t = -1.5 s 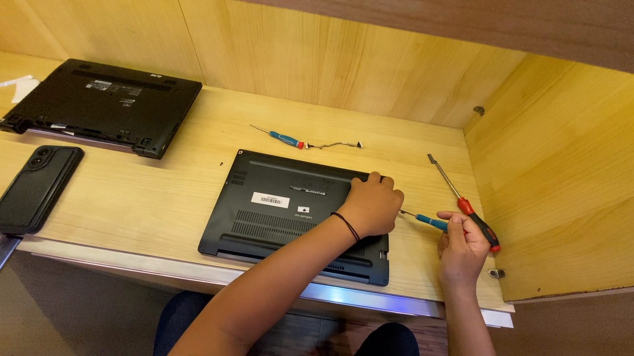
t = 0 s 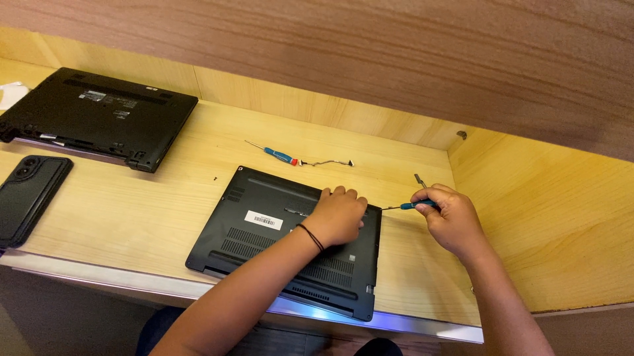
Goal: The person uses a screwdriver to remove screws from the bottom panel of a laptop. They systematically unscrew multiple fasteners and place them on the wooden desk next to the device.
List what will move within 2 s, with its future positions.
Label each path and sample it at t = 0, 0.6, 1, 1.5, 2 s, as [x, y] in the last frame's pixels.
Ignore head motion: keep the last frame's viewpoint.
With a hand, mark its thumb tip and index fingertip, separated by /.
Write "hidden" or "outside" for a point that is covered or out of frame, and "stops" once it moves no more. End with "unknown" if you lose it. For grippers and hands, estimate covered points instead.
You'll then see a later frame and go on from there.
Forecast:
left hand: [359, 224]/[361, 207] [357, 310]/[359, 273] [350, 319]/[359, 288] stops
right hand: [420, 204]/[412, 202] [422, 209]/[411, 203] [422, 200]/[417, 204] [419, 200]/[408, 199] [434, 197]/[401, 178]

